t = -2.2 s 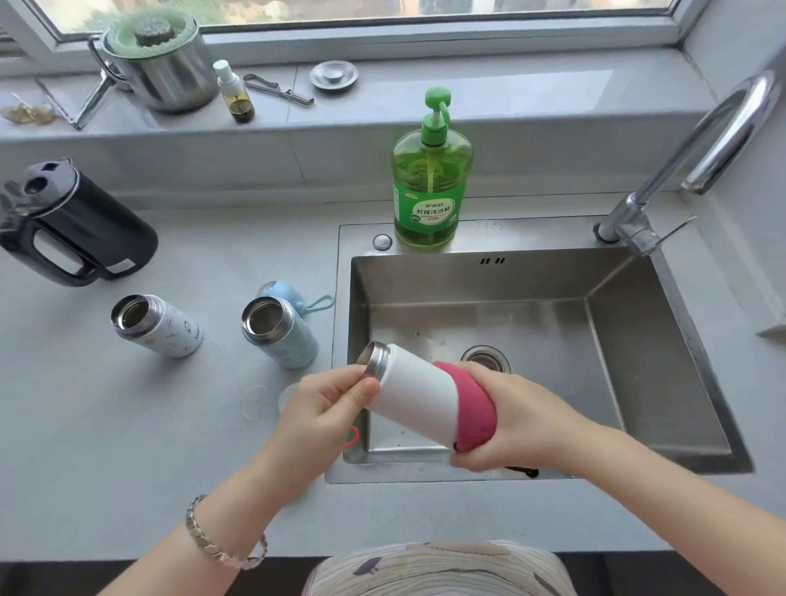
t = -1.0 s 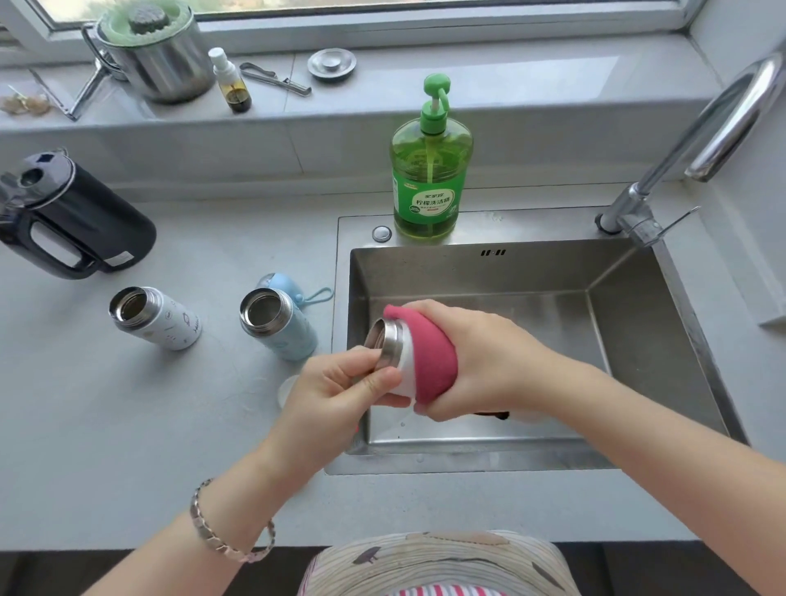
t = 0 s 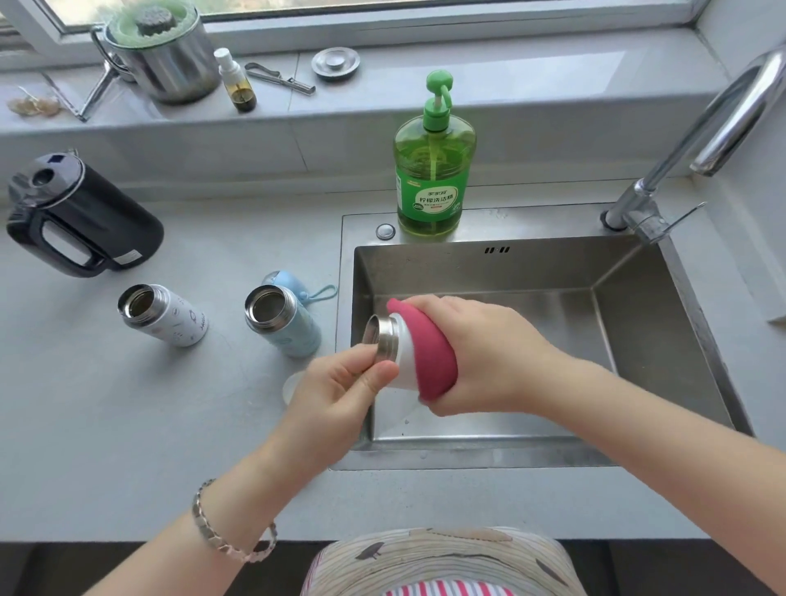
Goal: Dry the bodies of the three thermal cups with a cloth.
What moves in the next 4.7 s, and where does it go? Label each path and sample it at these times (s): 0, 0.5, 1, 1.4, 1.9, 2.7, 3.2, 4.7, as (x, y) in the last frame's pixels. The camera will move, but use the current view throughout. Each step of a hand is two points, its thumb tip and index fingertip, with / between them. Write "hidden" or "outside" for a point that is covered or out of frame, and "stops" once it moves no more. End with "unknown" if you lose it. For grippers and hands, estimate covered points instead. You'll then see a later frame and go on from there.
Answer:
plain white thermal cup: (403, 349) (431, 370) (430, 329) (333, 347) (136, 366) (129, 370) stops
light blue thermal cup: (282, 321) (282, 321) (282, 321) (282, 321) (282, 321) (273, 307) (307, 323) (496, 355)
pink cloth with black trim: (430, 350) (503, 358) (507, 339) (459, 362) (407, 385) (437, 391) (482, 388) (412, 358)
left hand: (400, 360)/(402, 379) (351, 348)/(377, 350) (346, 341)/(371, 337) (263, 342)/(290, 351) (107, 347)/(110, 366) (283, 352)/(284, 331) (264, 298)/(274, 309) (395, 336)/(400, 360)
right hand: (420, 393)/(392, 303) (461, 390)/(449, 344) (500, 311)/(502, 292) (449, 336)/(444, 317) (392, 362)/(380, 346) (421, 368)/(408, 354) (466, 358)/(457, 349) (395, 396)/(395, 323)

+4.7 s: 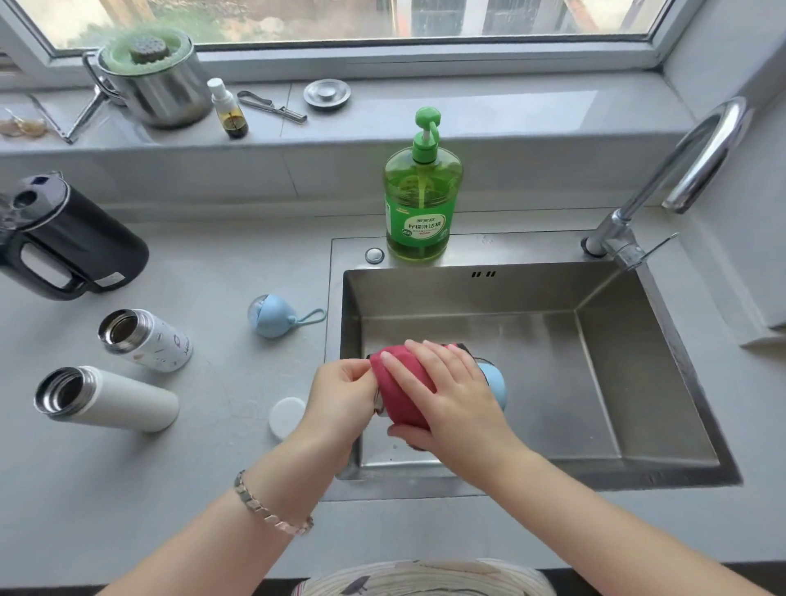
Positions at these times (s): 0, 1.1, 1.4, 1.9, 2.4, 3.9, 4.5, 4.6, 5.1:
light blue thermal cup: (485, 383) (418, 391) (413, 385) (413, 398) (415, 396) (412, 388) (434, 419) (460, 427) (426, 416)
pink cloth with black trim: (403, 387) (462, 396) (448, 384) (464, 403) (467, 406) (463, 391) (433, 375) (461, 364) (477, 432)
left hand: (386, 365)/(390, 389) (382, 376)/(398, 383) (403, 384)/(416, 382) (385, 397)/(396, 401) (376, 404)/(379, 415) (361, 369)/(386, 368) (395, 387)/(413, 402) (403, 400)/(420, 403) (385, 394)/(389, 392)
right hand: (386, 427)/(386, 352) (465, 424)/(448, 350) (447, 406)/(432, 334) (444, 458)/(424, 359) (456, 454)/(428, 350) (434, 443)/(410, 347) (379, 355)/(365, 349) (394, 336)/(395, 380) (444, 498)/(434, 367)

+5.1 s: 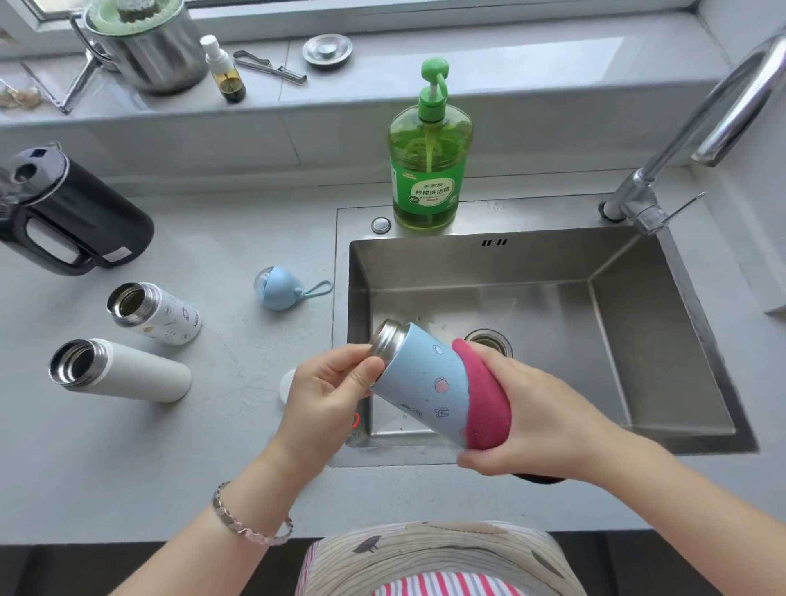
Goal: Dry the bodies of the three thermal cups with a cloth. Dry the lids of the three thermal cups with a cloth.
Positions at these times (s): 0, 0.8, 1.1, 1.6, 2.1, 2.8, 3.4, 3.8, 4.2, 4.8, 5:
light blue thermal cup: (432, 383) (419, 349) (433, 377) (423, 331) (405, 329) (197, 330) (188, 331) stops
pink cloth with black trim: (485, 399) (441, 341) (504, 367) (503, 345) (467, 362) (433, 376) (447, 408) (473, 387) (445, 340) (469, 355) (472, 341)
white domed lid with red loop: (294, 447) (294, 447) (294, 447) (294, 447) (294, 447) (294, 447) (296, 441) (324, 402) (414, 344) (431, 354) (435, 351)
left hand: (390, 362)/(395, 360) (416, 360)/(413, 379) (383, 370)/(390, 373) (361, 331)/(392, 332) (357, 338)/(380, 342) (188, 319)/(180, 330) (322, 448)/(286, 408) (362, 424)/(321, 375) (448, 381)/(425, 331) (437, 372)/(452, 356) (468, 376)/(442, 325)
right hand: (452, 463)/(441, 335) (401, 383)/(381, 305) (443, 373)/(429, 354) (473, 346)/(501, 304) (456, 319)/(453, 338) (412, 350)/(417, 367) (427, 380)/(432, 396) (464, 354)/(456, 370) (414, 342)/(410, 296) (441, 367)/(428, 315) (444, 346)/(443, 309)

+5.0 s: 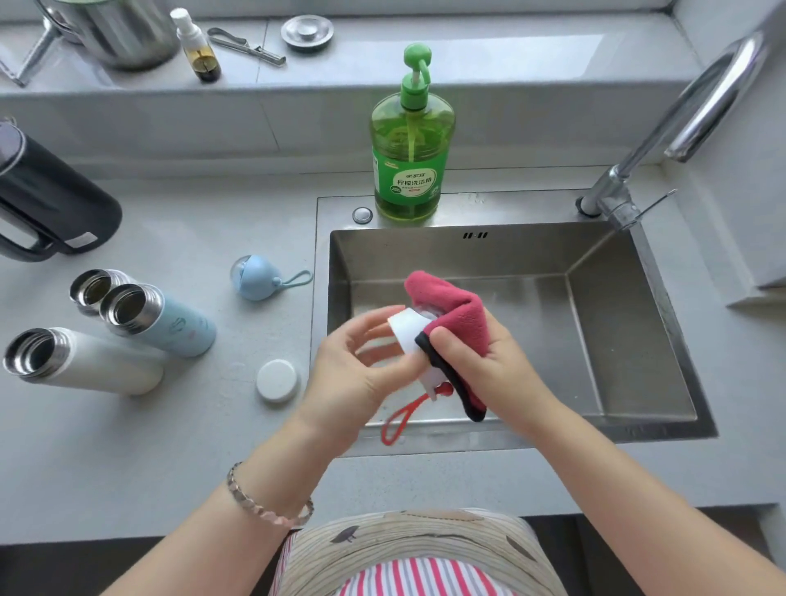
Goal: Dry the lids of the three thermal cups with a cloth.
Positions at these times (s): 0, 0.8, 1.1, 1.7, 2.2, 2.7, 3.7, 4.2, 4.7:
pink cloth with black trim: (452, 329) (464, 353) (442, 365) (453, 333) (440, 376) (416, 376) (486, 376) (423, 346) (474, 343)
white domed lid with red loop: (415, 338) (429, 345) (406, 369) (418, 359) (240, 391) (165, 426) (154, 431) stops
flat round white lid: (276, 381) (276, 381) (276, 381) (276, 381) (276, 381) (276, 381) (376, 339) (394, 341) (412, 343)
left hand: (448, 363)/(422, 314) (393, 332)/(403, 340) (417, 336)/(425, 341) (417, 370)/(422, 329) (267, 397)/(225, 360) (192, 433)/(140, 404) (390, 346)/(363, 308) (429, 364)/(396, 276) (434, 382)/(403, 312)
right hand: (425, 334)/(424, 297) (433, 353)/(442, 315) (404, 383)/(416, 329) (419, 309)/(417, 305) (412, 361)/(399, 349) (387, 366)/(377, 351) (462, 359)/(455, 341) (403, 337)/(403, 288) (469, 300)/(446, 323)

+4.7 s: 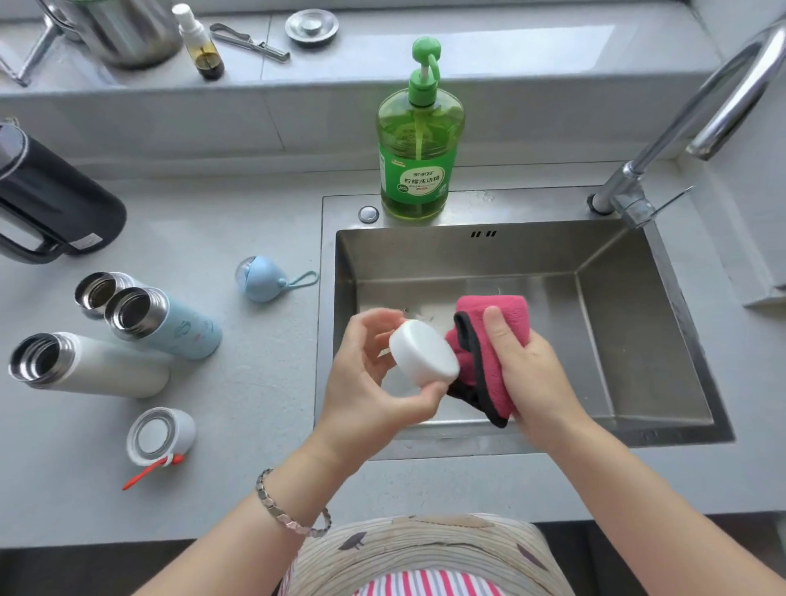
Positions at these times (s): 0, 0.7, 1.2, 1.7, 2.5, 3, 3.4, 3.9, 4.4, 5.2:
pink cloth with black trim: (486, 350) (450, 362) (445, 379) (377, 401) (317, 409) (396, 342) (427, 302) (443, 293) (410, 324) (443, 338)
flat round white lid: (424, 353) (421, 346) (411, 358) (201, 440) (101, 464) stops
blue domed lid with loop: (260, 279) (260, 279) (260, 279) (260, 279) (260, 279) (262, 277) (268, 275) (345, 313) (381, 315) (410, 331)
left hand: (446, 392)/(413, 318) (448, 388)/(408, 297) (400, 340)/(435, 353) (219, 453)/(172, 426) (91, 468)/(36, 455) (278, 295)/(241, 269) (287, 272)/(246, 263) (356, 307)/(345, 282) (386, 314)/(395, 310) (445, 398)/(418, 284)
right hand: (482, 305)/(457, 329) (426, 318)/(411, 327) (401, 412)/(408, 323) (355, 409)/(346, 385) (304, 416)/(298, 400) (374, 340)/(381, 327) (405, 304)/(415, 294) (419, 290)/(422, 280) (382, 330)/(378, 268) (394, 343)/(402, 298)

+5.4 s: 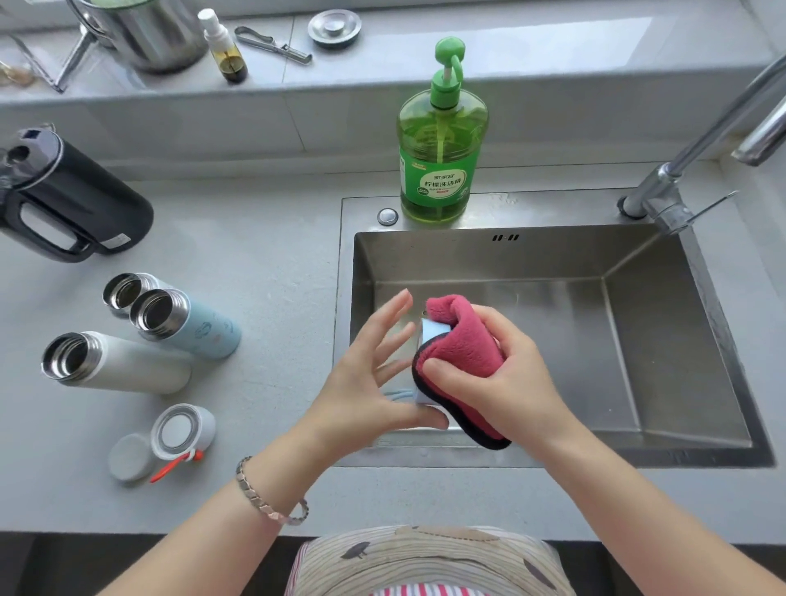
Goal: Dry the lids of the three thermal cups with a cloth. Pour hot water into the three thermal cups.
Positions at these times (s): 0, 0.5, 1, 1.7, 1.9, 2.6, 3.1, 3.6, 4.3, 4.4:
pink cloth with black trim: (462, 361) (470, 376) (493, 373) (514, 334) (532, 267) (517, 49) stops
blue domed lid with loop: (434, 335) (434, 372) (459, 356) (464, 322) (445, 272) (443, 222) (416, 250) (299, 370) (242, 420) (238, 423)
left hand: (450, 426)/(422, 296) (455, 378)/(451, 348) (464, 426)/(456, 310) (477, 362)/(455, 296) (464, 292)/(444, 245) (462, 213)/(448, 191) (413, 234)/(394, 214) (198, 417)/(177, 388) (13, 473)/(15, 471) (23, 472)/(20, 470)
right hand: (422, 372)/(431, 310) (436, 381)/(429, 341) (459, 377)/(455, 325) (493, 285)/(469, 310) (505, 242)/(516, 242) (496, 73)/(522, 35) (421, 273)/(413, 200) (269, 394)/(273, 346) (202, 449)/(244, 397) (189, 458)/(246, 388)

